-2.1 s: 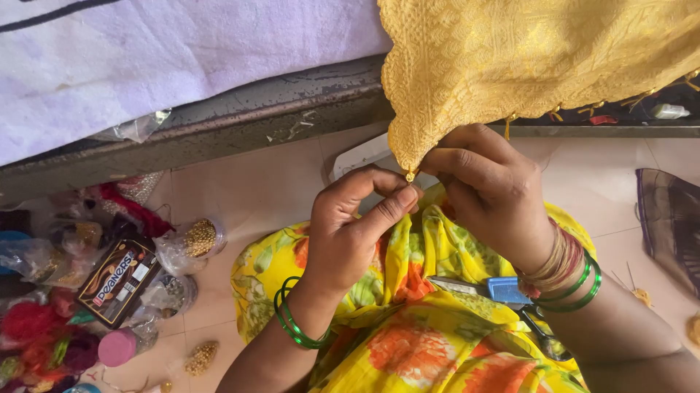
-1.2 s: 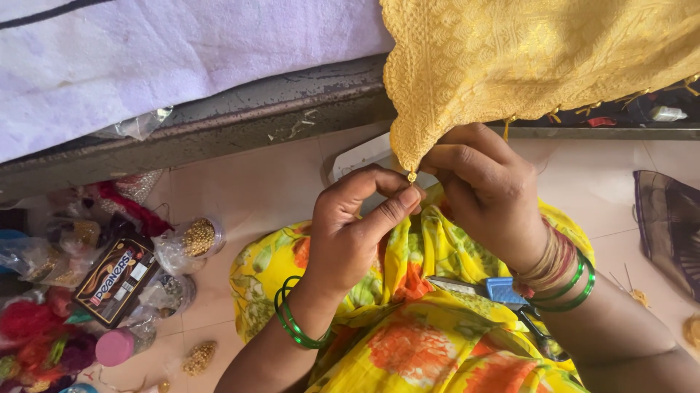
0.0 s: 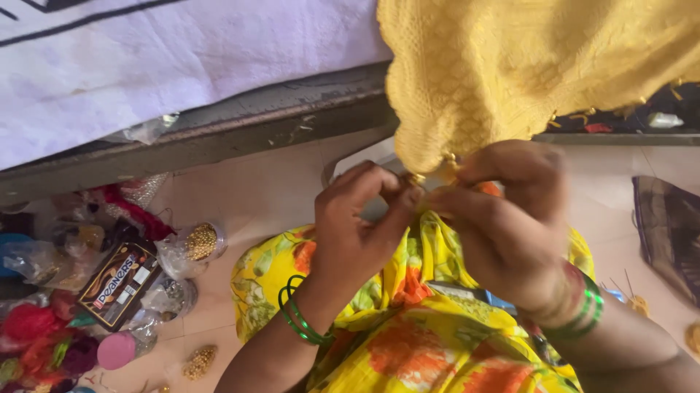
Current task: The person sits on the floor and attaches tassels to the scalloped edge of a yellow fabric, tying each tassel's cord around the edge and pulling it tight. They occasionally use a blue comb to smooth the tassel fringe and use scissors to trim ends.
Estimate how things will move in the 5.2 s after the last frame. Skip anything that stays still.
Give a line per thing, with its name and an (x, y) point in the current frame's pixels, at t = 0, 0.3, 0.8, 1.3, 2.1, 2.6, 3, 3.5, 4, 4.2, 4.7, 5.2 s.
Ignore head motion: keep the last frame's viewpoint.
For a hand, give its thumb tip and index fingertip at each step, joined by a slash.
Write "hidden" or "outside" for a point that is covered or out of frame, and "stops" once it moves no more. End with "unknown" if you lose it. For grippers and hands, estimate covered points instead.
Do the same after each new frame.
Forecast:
blue plastic comb: (501, 302) (501, 302) (501, 302) (501, 302) (501, 302) (501, 302) (501, 302) (501, 302) (501, 302) (501, 302) (534, 317) (515, 241)
golden tassel thread bundle with needle: (422, 205) (432, 213) (418, 205) (408, 200) (508, 99) (492, 137) (421, 217) (395, 195) (400, 202) (394, 221) (383, 182) (380, 187)
yellow scalloped fabric: (503, 66) (518, 55) (509, 63) (505, 61) (497, 68) (493, 69) (511, 61) (506, 63) (508, 65) (498, 62) (505, 67) (510, 63)
left hand: (410, 190)/(398, 195) (425, 183)/(417, 171) (431, 166)/(447, 170) (405, 155)/(429, 161) (411, 169)/(429, 182) (391, 197)/(401, 189) (393, 174)/(396, 167) (391, 194)/(404, 184) (404, 177)/(419, 166) (390, 173)/(406, 165) (389, 158)/(404, 161) (394, 159)/(405, 170)
right hand: (443, 199)/(439, 190) (489, 170)/(494, 165) (472, 166)/(485, 151) (472, 130)/(482, 123) (675, 25)/(636, 16) (646, 46)/(634, 53) (517, 207)/(490, 222) (422, 164)/(404, 178) (405, 197)/(392, 208) (437, 232)/(424, 214) (519, 308)/(509, 282) (461, 195)/(443, 185)

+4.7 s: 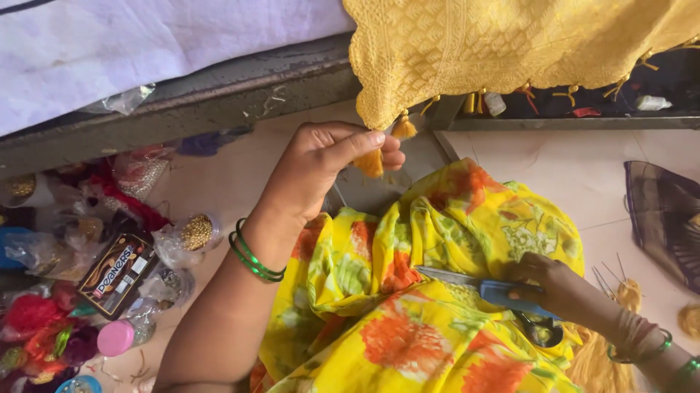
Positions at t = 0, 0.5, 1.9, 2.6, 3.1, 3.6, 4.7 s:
blue plastic comb: (525, 297) (467, 181) (469, 138) (476, 263) (471, 262) stops
golden tassel thread bundle with needle: (371, 164) (368, 169) (370, 189) (384, 163) (385, 178) (392, 168) (380, 178)
yellow scalloped fabric: (481, 46) (489, 40) (486, 43) (496, 47) (490, 23) stops
left hand: (375, 140)/(391, 143) (380, 140)/(392, 152) (375, 141)/(386, 152) (387, 175)/(391, 173) (372, 189)/(368, 181) (398, 163)/(394, 158) (373, 163)/(378, 158)
right hand: (514, 293)/(503, 268) (444, 172)/(426, 162) (404, 176)/(379, 167) (456, 266)/(445, 236) (388, 152)/(374, 167) (407, 173)/(409, 157) (485, 124)/(488, 109)

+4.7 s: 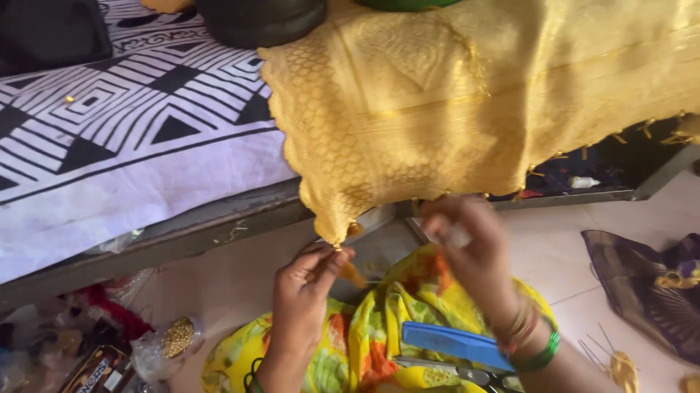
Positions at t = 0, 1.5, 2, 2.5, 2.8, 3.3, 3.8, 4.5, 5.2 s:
golden tassel thread bundle with needle: (348, 271) (324, 257) (333, 261) (342, 264) (338, 263) (321, 280) (299, 253) (302, 284) (293, 269)
left hand: (340, 257)/(345, 252) (311, 245)/(322, 243) (326, 251)/(335, 249) (330, 251)/(344, 247) (328, 250)/(343, 250) (326, 264)/(337, 262) (294, 261)/(299, 248) (303, 263)/(308, 253) (273, 267)/(271, 260)
right hand: (430, 220)/(430, 210) (561, 226)/(551, 245) (330, 322)/(301, 293) (350, 311)/(348, 264) (359, 304)/(361, 276) (341, 236)/(337, 236) (277, 245)/(262, 243) (314, 275)/(299, 255) (277, 246)/(268, 242)

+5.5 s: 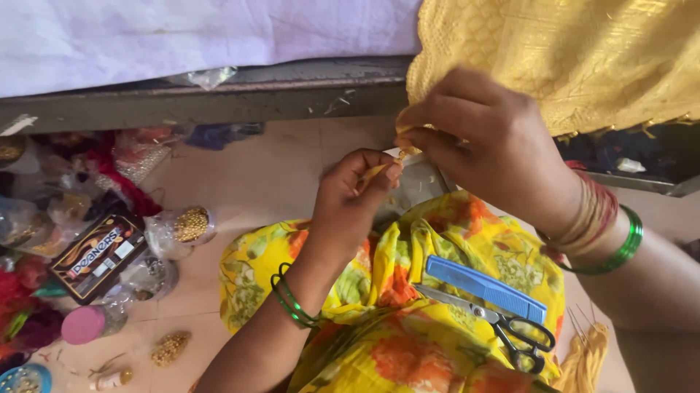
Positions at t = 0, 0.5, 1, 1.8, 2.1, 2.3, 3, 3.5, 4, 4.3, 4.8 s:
golden tassel thread bundle with needle: (378, 171) (393, 167) (400, 169) (412, 172) (417, 174) (411, 181) (413, 182) (422, 172) (425, 186) (427, 193) (418, 177)
left hand: (396, 173)/(398, 168) (402, 173)/(402, 162) (388, 176)/(401, 158) (413, 170)/(396, 158) (416, 175)/(410, 170) (405, 161)/(398, 154) (404, 161)/(402, 155) (431, 182)/(426, 176) (417, 182)/(415, 176) (410, 173)/(407, 171) (420, 180)/(421, 176)
right hand: (412, 143)/(402, 123) (460, 208)/(439, 187) (412, 148)/(403, 146) (426, 163)/(423, 167) (428, 167)/(424, 169) (431, 169)/(431, 167) (430, 169)/(434, 165) (435, 164)/(440, 156) (445, 173)/(433, 159) (431, 172)/(431, 148) (442, 169)/(441, 158)

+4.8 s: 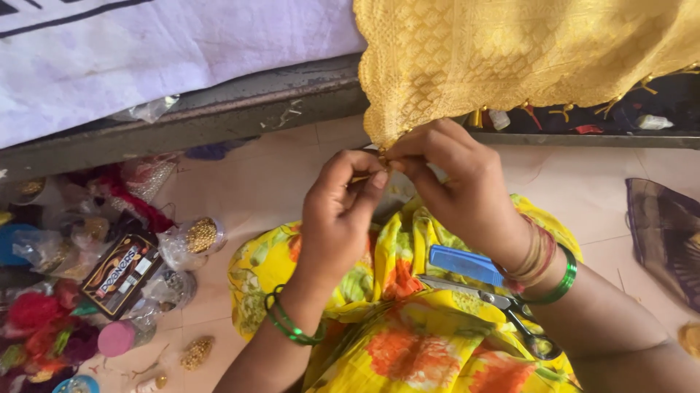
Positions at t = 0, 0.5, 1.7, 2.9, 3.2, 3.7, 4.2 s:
golden tassel thread bundle with needle: (377, 175) (380, 175) (383, 188) (373, 165) (380, 179) (382, 180) (384, 193)
left hand: (383, 178)/(382, 173) (381, 185)/(380, 180) (371, 170)/(362, 163) (379, 177)/(380, 169) (371, 169)/(370, 167) (369, 170)/(360, 171) (387, 173)/(380, 169)
right hand: (400, 164)/(395, 154) (400, 181)/(396, 165) (407, 168)/(403, 159) (401, 162)/(388, 138) (385, 167)/(383, 146) (387, 171)/(375, 152) (401, 171)/(397, 158)

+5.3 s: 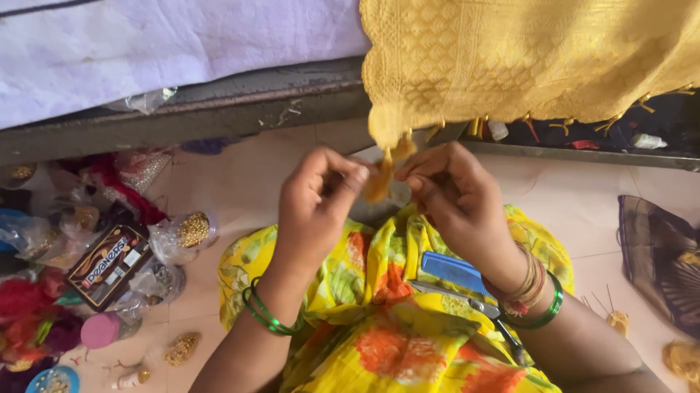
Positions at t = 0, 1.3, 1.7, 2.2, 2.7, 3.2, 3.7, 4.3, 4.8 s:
black-handled scissors: (488, 310) (507, 324) (525, 321) (447, 233) (476, 234) (490, 198) (437, 165) (465, 199) (472, 306)
golden tassel thread bundle with needle: (378, 182) (375, 150) (369, 149) (358, 162) (350, 145) (362, 173) (363, 173) (351, 195) (388, 188)
left hand: (362, 174)/(357, 177) (379, 166)/(376, 170) (364, 156)/(362, 137) (339, 180)/(335, 185) (338, 140)/(330, 114) (365, 159)/(375, 154) (364, 172)/(375, 170) (349, 176)/(356, 172) (365, 162)/(374, 163)
right hand: (414, 182)/(416, 179) (535, 368)/(537, 335) (554, 354)/(549, 365) (493, 275)/(478, 250) (498, 287)/(513, 264) (501, 260)/(518, 220) (479, 224)/(493, 186) (494, 252)/(508, 226) (474, 293)/(459, 270)

